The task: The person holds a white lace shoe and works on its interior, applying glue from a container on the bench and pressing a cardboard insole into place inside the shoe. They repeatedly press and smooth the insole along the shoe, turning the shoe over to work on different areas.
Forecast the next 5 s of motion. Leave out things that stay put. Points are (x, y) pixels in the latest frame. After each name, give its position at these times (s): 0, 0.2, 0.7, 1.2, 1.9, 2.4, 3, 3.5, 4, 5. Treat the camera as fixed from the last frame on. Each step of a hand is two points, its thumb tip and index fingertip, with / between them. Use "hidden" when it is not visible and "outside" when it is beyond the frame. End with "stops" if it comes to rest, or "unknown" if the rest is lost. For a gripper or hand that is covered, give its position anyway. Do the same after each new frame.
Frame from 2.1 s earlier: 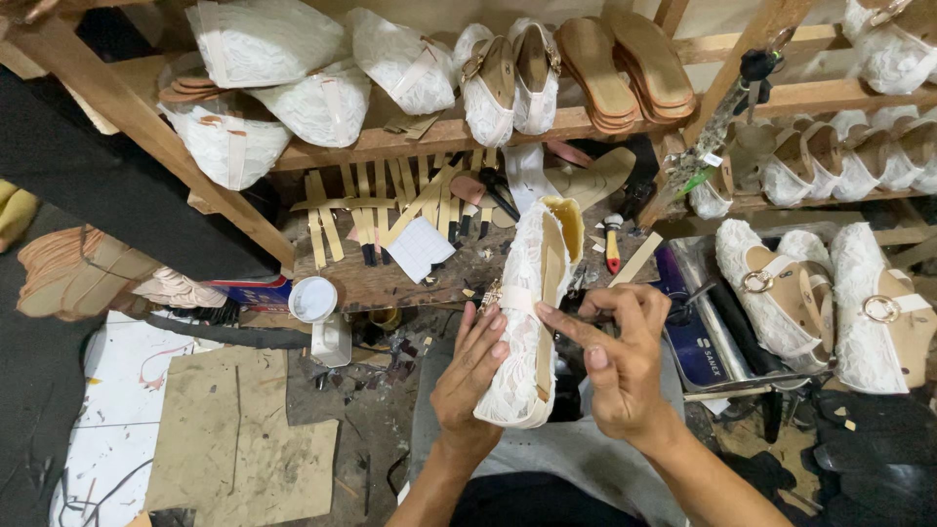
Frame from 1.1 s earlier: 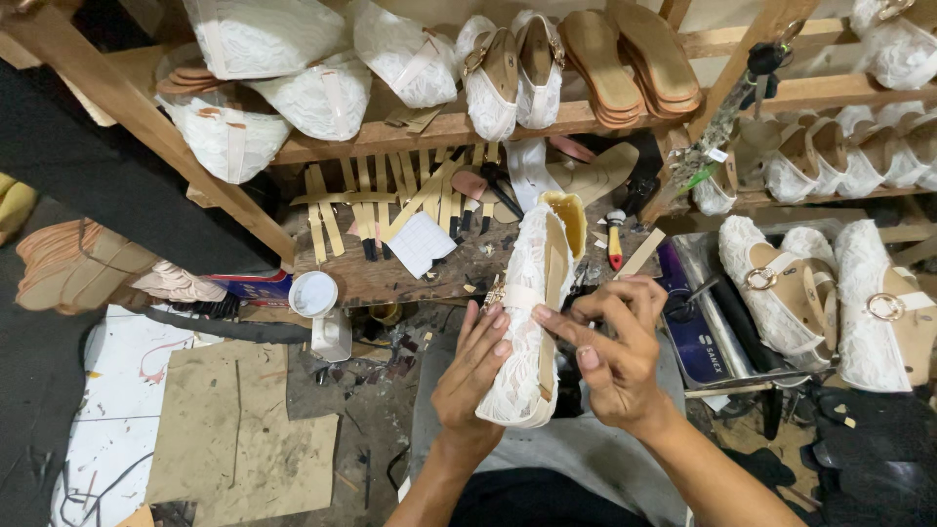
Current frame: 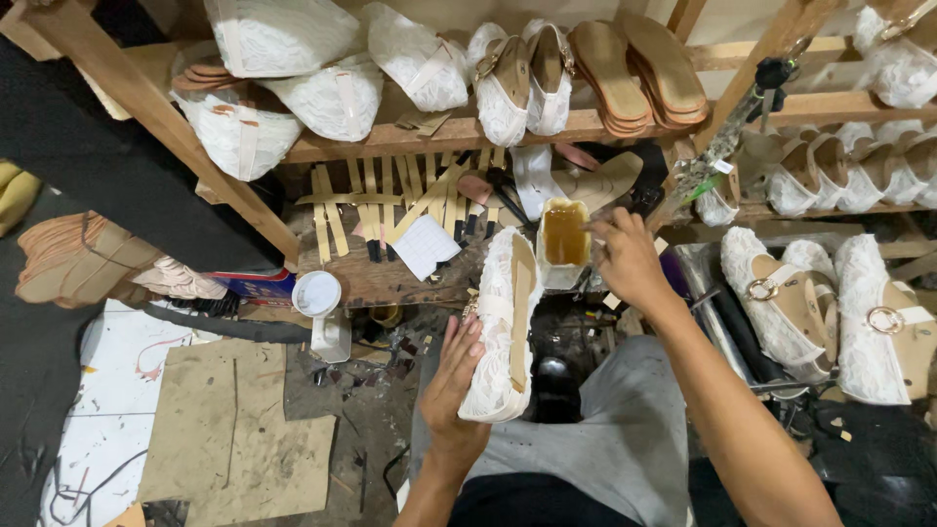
white lace shoe: (504, 325) (502, 326) (514, 320) (525, 325) (526, 321) (523, 318) (525, 320) (526, 321) (529, 328) (514, 336)
left hand: (502, 374)/(483, 342) (500, 374)/(481, 343) (512, 372)/(494, 344) (530, 381)/(507, 351) (528, 376)/(508, 346) (522, 370)/(505, 345) (526, 371)/(509, 343) (529, 375)/(509, 347) (527, 384)/(508, 356) (512, 385)/(488, 355)
right hand: (590, 245)/(574, 218) (586, 267)/(557, 245) (586, 342)/(537, 306) (587, 343)/(543, 309) (587, 351)/(543, 315) (574, 366)/(540, 327) (576, 386)/(537, 346) (574, 380)/(534, 351) (581, 348)/(544, 319) (555, 327)/(525, 309)

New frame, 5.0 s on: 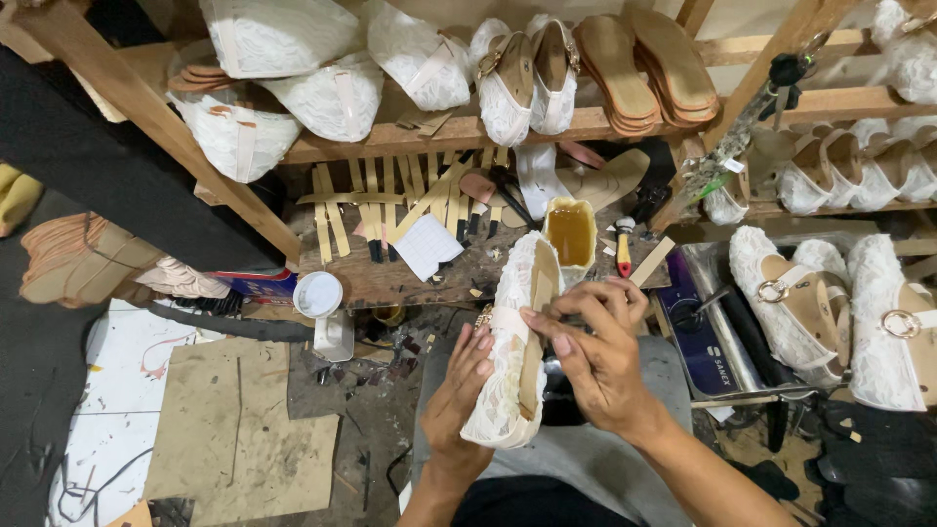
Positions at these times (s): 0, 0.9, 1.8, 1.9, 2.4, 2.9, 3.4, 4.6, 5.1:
white lace shoe: (517, 340) (504, 331) (522, 323) (519, 325) (515, 325) (507, 328) (522, 321) (525, 328) (527, 329)
left hand: (515, 389)/(491, 359) (509, 376)/(488, 340) (525, 373)/(504, 335) (528, 373)/(505, 336) (508, 367)/(492, 327) (512, 370)/(486, 328) (522, 368)/(504, 329) (525, 375)/(508, 334) (529, 376)/(507, 330)
right hand: (559, 332)/(529, 312) (594, 265)/(578, 268) (586, 396)/(538, 346) (596, 401)/(537, 355) (619, 336)/(563, 312) (595, 263)/(578, 248) (578, 398)/(528, 333) (593, 392)/(541, 353) (587, 410)/(535, 367)

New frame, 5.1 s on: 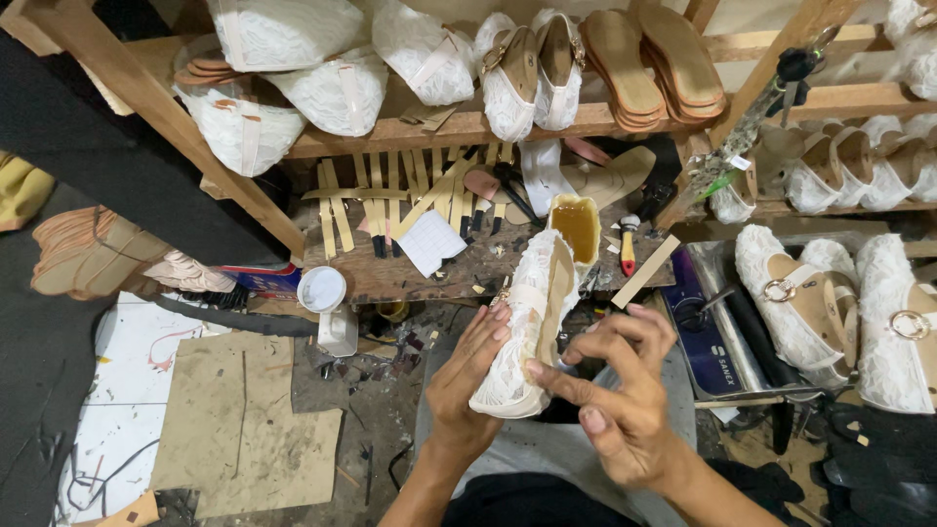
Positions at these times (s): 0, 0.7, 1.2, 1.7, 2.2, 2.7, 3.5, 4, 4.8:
white lace shoe: (529, 325) (532, 329) (535, 338) (541, 357) (544, 373) (542, 381) (553, 399) (541, 355) (524, 331)
left hand: (530, 373)/(509, 326) (525, 368)/(511, 323) (529, 375)/(515, 324) (530, 391)/(522, 323) (540, 417)/(537, 336) (546, 423)/(536, 349) (542, 429)/(536, 371) (528, 392)/(525, 324) (527, 382)/(517, 341)
right hand: (587, 406)/(536, 363) (582, 379)/(540, 341) (593, 399)/(534, 369) (594, 394)/(541, 359) (589, 404)/(544, 366) (590, 408)/(540, 367) (586, 408)/(542, 375) (597, 405)/(552, 376) (594, 403)/(546, 377)

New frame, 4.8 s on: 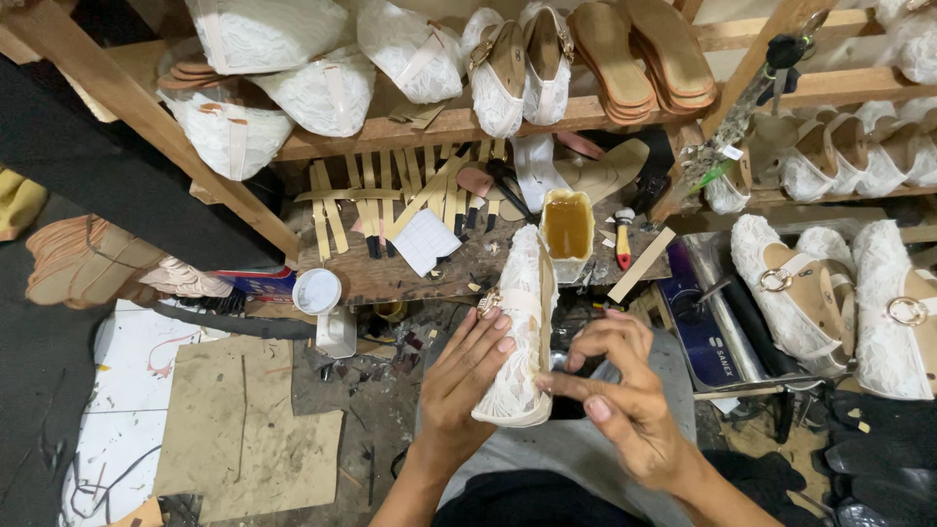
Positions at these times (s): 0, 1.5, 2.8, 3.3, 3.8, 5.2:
white lace shoe: (520, 328) (504, 348) (520, 395) (524, 399) (522, 405) (516, 407)
left hand: (524, 379)/(512, 339) (441, 372)/(421, 308) (482, 342)/(493, 314) (484, 345)/(500, 318) (480, 346)/(508, 324) (486, 345)/(513, 337)
right hand: (590, 399)/(542, 374) (607, 251)/(595, 216) (540, 368)/(515, 308) (546, 352)/(524, 304) (546, 362)/(525, 317) (554, 370)/(526, 337)

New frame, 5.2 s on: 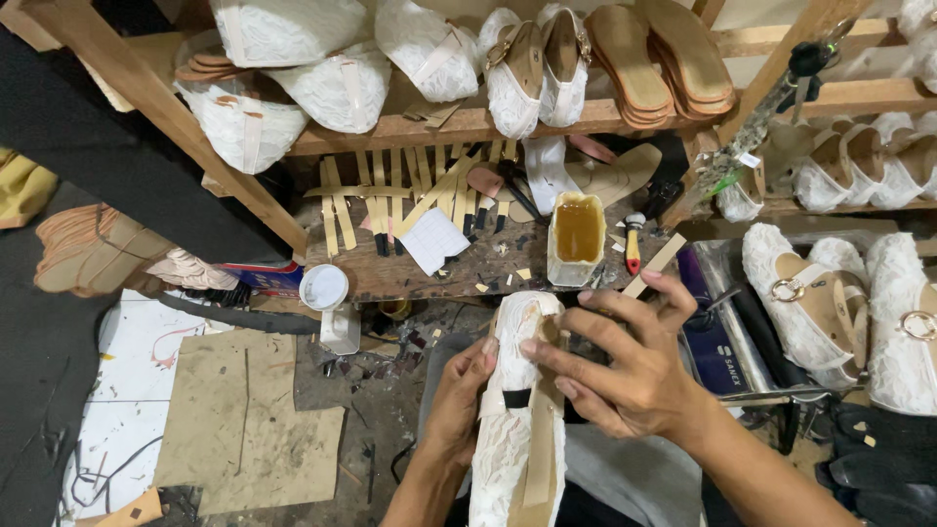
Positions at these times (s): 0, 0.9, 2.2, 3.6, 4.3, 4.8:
white lace shoe: (521, 410) (488, 399) (505, 392) (510, 395) stops
left hand: (493, 346)/(519, 339) (458, 340)/(500, 336) (474, 342)/(490, 301) (476, 345)/(494, 300) (482, 354)/(500, 307) (485, 359)/(498, 310)
right hand: (563, 373)/(536, 340) (601, 271)/(569, 243) (551, 361)/(530, 313) (554, 409)/(528, 370) (557, 399)/(529, 366) (559, 358)/(540, 320)

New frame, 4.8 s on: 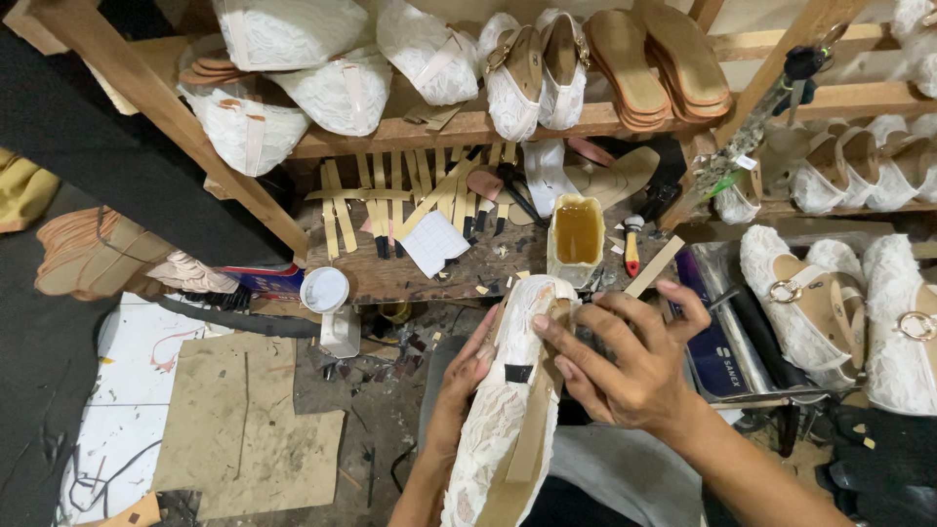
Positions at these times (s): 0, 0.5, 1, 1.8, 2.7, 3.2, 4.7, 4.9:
white lace shoe: (512, 401) (491, 385) (501, 380) (511, 382) (509, 378) (508, 376) (513, 386) (505, 379)
left hand: (485, 360)/(498, 312) (455, 345)/(512, 336) (467, 341)/(496, 308) (473, 346)/(493, 305) (472, 345)/(486, 298) (473, 343)/(483, 299) (477, 350)/(502, 311) (468, 334)/(527, 319)
right hand: (559, 359)/(540, 321) (603, 257)/(581, 225) (598, 289)/(573, 276) (560, 356)/(530, 314) (548, 395)/(524, 350) (542, 431)/(519, 383) (561, 371)/(536, 332) (608, 339)/(563, 320)

